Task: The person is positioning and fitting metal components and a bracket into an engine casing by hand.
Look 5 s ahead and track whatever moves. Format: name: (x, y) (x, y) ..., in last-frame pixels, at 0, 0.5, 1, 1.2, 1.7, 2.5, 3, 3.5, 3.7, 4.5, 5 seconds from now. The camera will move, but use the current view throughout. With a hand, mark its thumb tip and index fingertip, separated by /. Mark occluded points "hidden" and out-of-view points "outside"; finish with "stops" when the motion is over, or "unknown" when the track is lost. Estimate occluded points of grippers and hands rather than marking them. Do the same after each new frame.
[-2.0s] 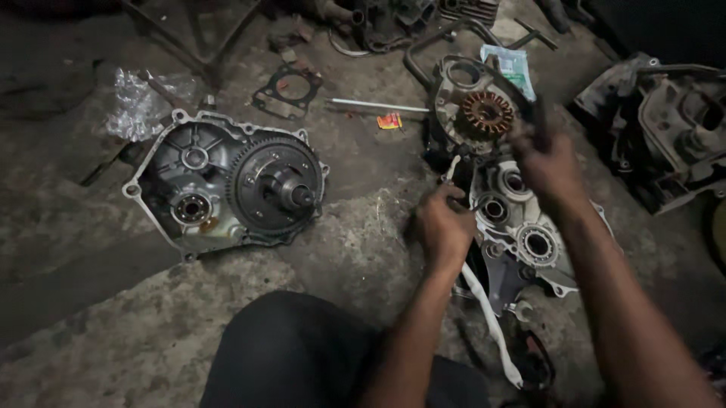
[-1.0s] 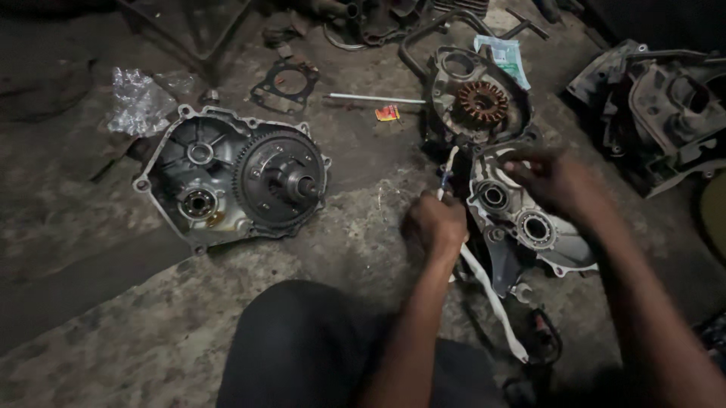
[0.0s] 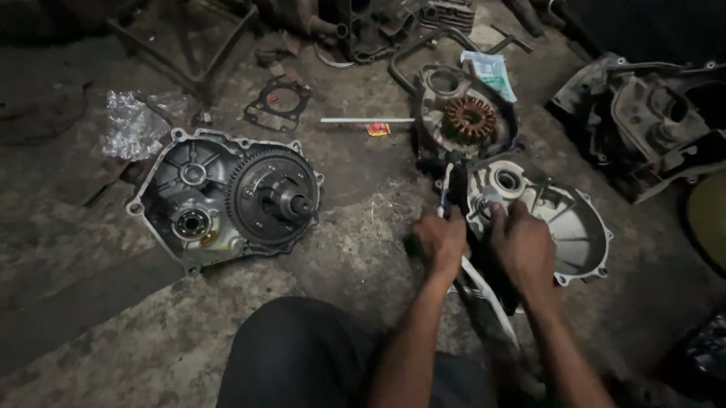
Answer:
silver engine casing with bearings and black bracket: (535, 218) (546, 224) (556, 227) stops
stator cover with copper coils and white cable: (465, 117) (454, 134) (464, 135) stops
small flat metal blade: (495, 202) (518, 218) (537, 239) (532, 231) (516, 229) (525, 230) (521, 224) (522, 231) (510, 230) (509, 233) (512, 235)
left hand: (456, 208)/(453, 230) (482, 237)/(469, 246) (492, 219)/(486, 213) (489, 226)/(487, 215) (506, 235)/(506, 225) (509, 231)/(509, 223) (510, 235)/(505, 222) (506, 257)/(509, 230) (494, 233)/(482, 219) (499, 229)/(492, 225) (501, 236)/(494, 228)
right hand: (497, 208)/(509, 216) (525, 228)/(534, 229) (539, 248)/(531, 234) (530, 240)/(529, 232) (525, 238)/(523, 229) (539, 240)/(526, 226) (536, 238)/(528, 226) (524, 248)/(521, 225) (532, 238)/(524, 227) (528, 248)/(522, 230) (532, 246)/(524, 234)

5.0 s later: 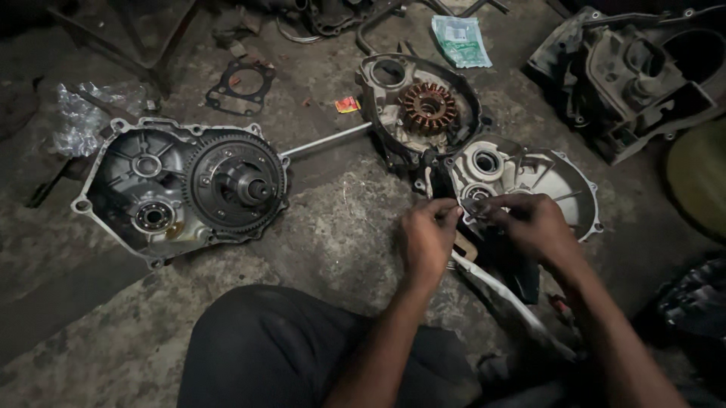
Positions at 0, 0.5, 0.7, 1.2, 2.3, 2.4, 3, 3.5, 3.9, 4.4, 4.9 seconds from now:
left hand: (460, 209)/(453, 201) (464, 210)/(456, 200) (457, 219)/(466, 203) (458, 225)/(469, 202) (457, 221)/(464, 199) (456, 221)/(465, 198) (456, 221)/(471, 200) (463, 228)/(471, 203) (462, 223)/(464, 192) (461, 230)/(455, 198) (459, 231)/(452, 195)
right hand: (495, 217)/(488, 205) (492, 216)/(488, 205) (495, 218)/(488, 207) (488, 211)/(486, 203) (488, 210)/(478, 199) (490, 210)/(479, 199) (480, 206)/(478, 196) (481, 206)/(480, 201) (473, 202)/(473, 197) (485, 206)/(473, 195) (475, 200)/(469, 193)

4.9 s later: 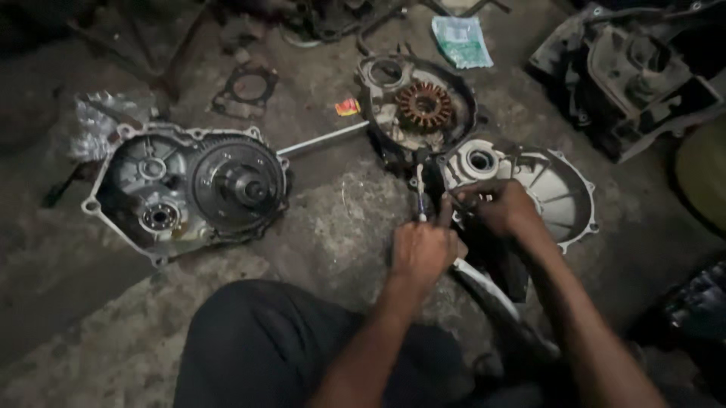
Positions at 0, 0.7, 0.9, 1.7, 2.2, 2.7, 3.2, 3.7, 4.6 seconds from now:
left hand: (449, 229)/(443, 194) (453, 235)/(444, 197) (459, 234)/(446, 197) (454, 229)/(442, 205) (450, 232)/(438, 191) (451, 229)/(440, 222) (425, 179)/(406, 171) (434, 188)/(429, 201) (438, 194)/(431, 208)

